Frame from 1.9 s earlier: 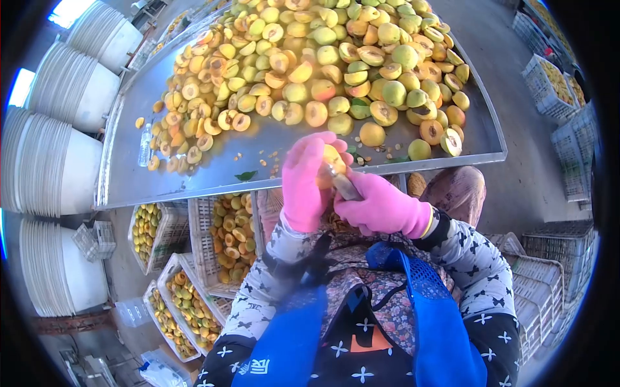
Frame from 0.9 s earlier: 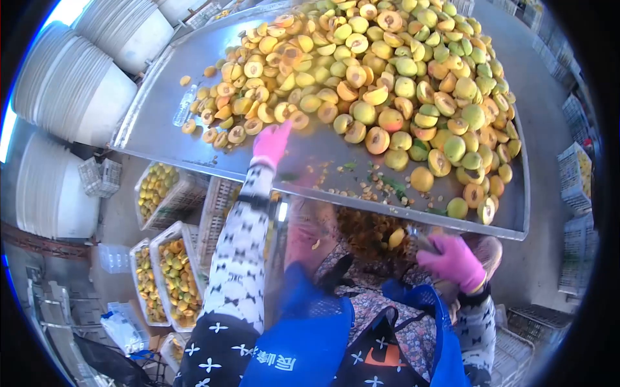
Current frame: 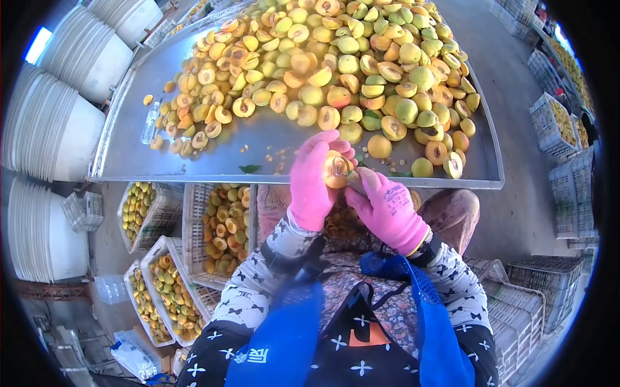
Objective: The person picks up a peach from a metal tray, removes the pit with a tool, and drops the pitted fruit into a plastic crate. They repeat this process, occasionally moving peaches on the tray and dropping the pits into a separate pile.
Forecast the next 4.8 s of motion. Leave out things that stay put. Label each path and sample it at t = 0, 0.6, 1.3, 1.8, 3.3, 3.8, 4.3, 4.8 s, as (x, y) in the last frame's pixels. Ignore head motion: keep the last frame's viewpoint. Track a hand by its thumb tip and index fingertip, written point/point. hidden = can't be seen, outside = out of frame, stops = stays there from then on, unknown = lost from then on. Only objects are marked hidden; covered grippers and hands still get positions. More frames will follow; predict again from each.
metal pitting tool: (355, 178) (348, 207) (349, 208) (361, 221) (364, 180) (357, 190) (353, 205) (354, 189)
yellow peach half: (335, 169) (340, 188) (343, 189) (332, 189) hidden hidden hidden hidden
yellow peach half: (328, 118) (328, 118) (328, 118) (328, 118) (340, 171) (343, 186) (330, 188) (333, 184)
left hand: (320, 146)/(331, 135) (332, 151)/(344, 150) (332, 153)/(349, 158) (325, 155)/(345, 162) (347, 163)/(346, 139) (343, 164)/(343, 142) (329, 165)/(330, 147) (340, 174)/(336, 150)
right hand: (350, 194)/(359, 171) (345, 224)/(351, 212) (344, 231)/(347, 229) (358, 247)/(357, 244) (361, 196)/(370, 171) (362, 205)/(367, 191) (351, 222)/(358, 209) (356, 205)/(364, 196)

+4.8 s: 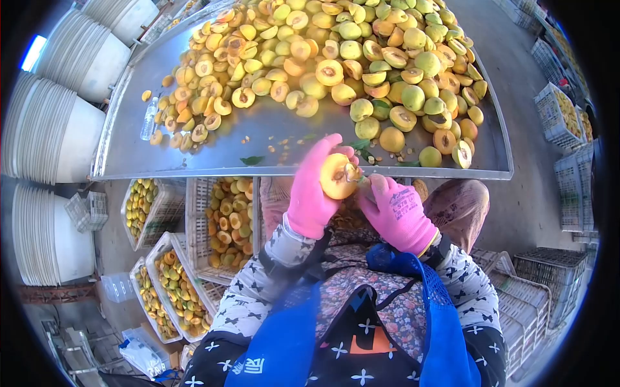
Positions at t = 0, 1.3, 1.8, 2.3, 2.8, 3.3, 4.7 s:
metal pitting tool: (361, 181) (360, 206) (362, 209) (368, 216) (364, 212) (378, 226) (375, 57)
yellow peach half: (338, 176) (355, 181) (360, 186) (361, 192) (362, 184) (288, 207) hidden
left hand: (346, 165)/(340, 140) (349, 155)/(356, 152) (361, 163)/(363, 160) (365, 169)/(373, 178) (361, 159)/(367, 163) (294, 193)/(290, 182) (245, 76)/(221, 73)
right hand: (363, 198)/(372, 188) (352, 225)/(357, 219) (355, 232)/(357, 232) (362, 238)/(362, 238) (359, 234)/(360, 236) (386, 241)/(387, 227) (383, 67)/(371, 52)

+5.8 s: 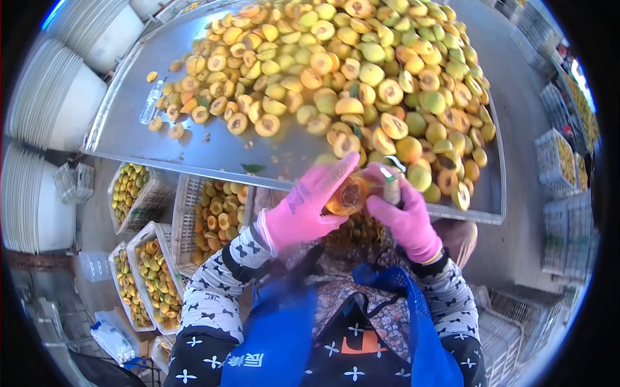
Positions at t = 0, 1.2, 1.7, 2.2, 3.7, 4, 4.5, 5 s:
metal pitting tool: (390, 185) (382, 237) (382, 236) (370, 219) (349, 220) (341, 229) (345, 235) (343, 237)
yellow peach half: (348, 194) (341, 232) hidden hidden hidden hidden hidden hidden
yellow peach half: hidden (337, 173) (332, 167) (350, 209) (342, 206) (346, 209) (351, 213) (351, 218)
left hand: (347, 214)/(354, 153) (342, 253)/(343, 208) (337, 177)/(329, 149) (344, 205)/(351, 181) (330, 181)/(345, 181) (330, 180)/(343, 184) (344, 185)/(351, 194) (349, 189)/(359, 206)
right hand: (371, 202)/(371, 173) (385, 251)/(389, 229) (380, 249)/(387, 227) (363, 233)/(375, 211) (339, 240)/(346, 232) (342, 241)/(347, 233) (338, 246)/(342, 240) (337, 253)/(341, 243)

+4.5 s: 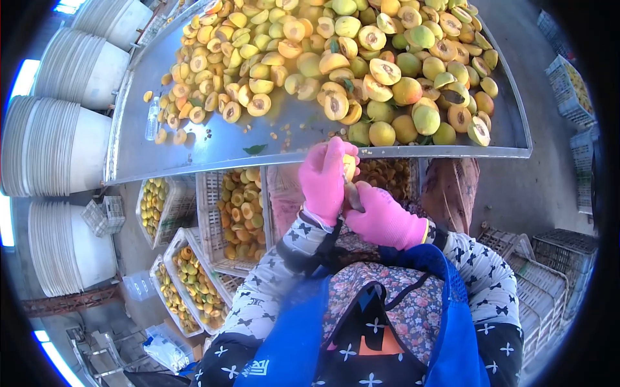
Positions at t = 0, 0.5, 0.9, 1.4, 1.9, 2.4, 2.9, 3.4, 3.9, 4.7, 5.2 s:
metal pitting tool: (352, 195) (352, 198) (373, 219) (411, 172) (384, 156) (357, 165) (355, 179) (357, 193) (355, 182) (344, 189) (349, 194)
yellow peach half: (347, 168) (349, 174) (326, 190) hidden hidden hidden hidden hidden hidden hidden hidden
yellow peach half: (259, 104) (259, 104) (259, 104) (254, 106) (306, 134) (329, 163) (346, 164) (353, 174) (352, 159) (340, 166) (348, 165)
left hand: (334, 140)/(347, 149) (342, 143)/(359, 160) (332, 159)/(350, 174) (244, 105)/(242, 114) (298, 135)/(299, 105) (305, 135)/(312, 112) (337, 143)/(328, 114) (352, 149)/(356, 152) (343, 132)/(349, 133) (321, 137)/(332, 136) (341, 131)/(351, 135)
right hand: (347, 209)/(350, 202) (348, 217)/(352, 205) (368, 247)/(372, 246) (407, 196)/(412, 178) (374, 175)/(378, 141) (362, 180)/(365, 162) (354, 195)/(362, 184) (356, 208)/(366, 193) (345, 204)/(349, 189) (340, 207)/(349, 195) (339, 207)/(343, 198)

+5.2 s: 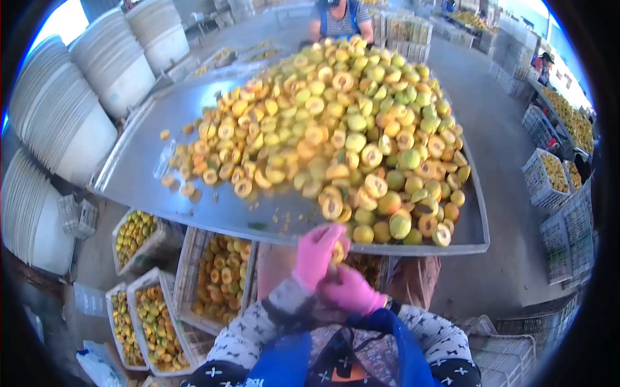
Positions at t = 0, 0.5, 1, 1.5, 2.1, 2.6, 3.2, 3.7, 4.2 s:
metal pitting tool: (332, 274) (334, 273) (350, 282) (362, 255) hidden hidden (340, 265) (354, 262) (372, 274)
yellow peach half: (336, 253) (335, 256) (229, 254) hidden hidden hidden hidden hidden hidden
small greenish peach piece: hidden hidden hidden (285, 333) (285, 333) (267, 340) (239, 349) hidden hidden
yellow peach half: hidden hidden hidden hidden hidden hidden hidden (244, 186) (295, 245)
left hand: (338, 227)/(344, 231) (330, 227)/(344, 244) (201, 243)/(202, 239) (261, 334)/(264, 330) (284, 340)/(279, 337) (294, 331)/(290, 330) (240, 356)/(236, 350) (240, 183)/(227, 185) (300, 253)/(301, 232)
right hand: (323, 282)/(327, 277) (328, 291)/(326, 288) (352, 291)/(357, 283) (359, 267)/(362, 258) (366, 250)/(372, 246) (378, 258)/(382, 250) (331, 272)/(337, 264) (342, 270)/(350, 258) (369, 284)/(377, 276)

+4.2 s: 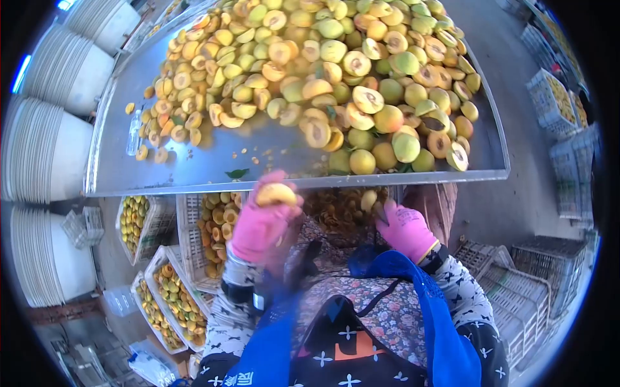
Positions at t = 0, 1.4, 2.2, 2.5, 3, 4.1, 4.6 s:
metal pitting tool: (380, 209) (363, 212) (341, 199) (339, 205) (329, 207) (342, 234) (376, 199)
yellow peach half: (276, 195) (326, 195) (320, 187) (324, 194) (324, 187) (336, 212) hidden
left hand: (284, 206)/(281, 177) (306, 189)/(328, 164) (320, 173)/(318, 160) (312, 161)/(323, 161) (299, 158)/(322, 162) (333, 171)/(353, 205) (191, 169)/(204, 169)
right hand: (377, 222)/(386, 211) (362, 232)/(365, 211) (335, 217)/(347, 205) (336, 223)/(344, 209) (327, 231)/(334, 212) (342, 264)/(345, 266) (381, 214)/(387, 209)

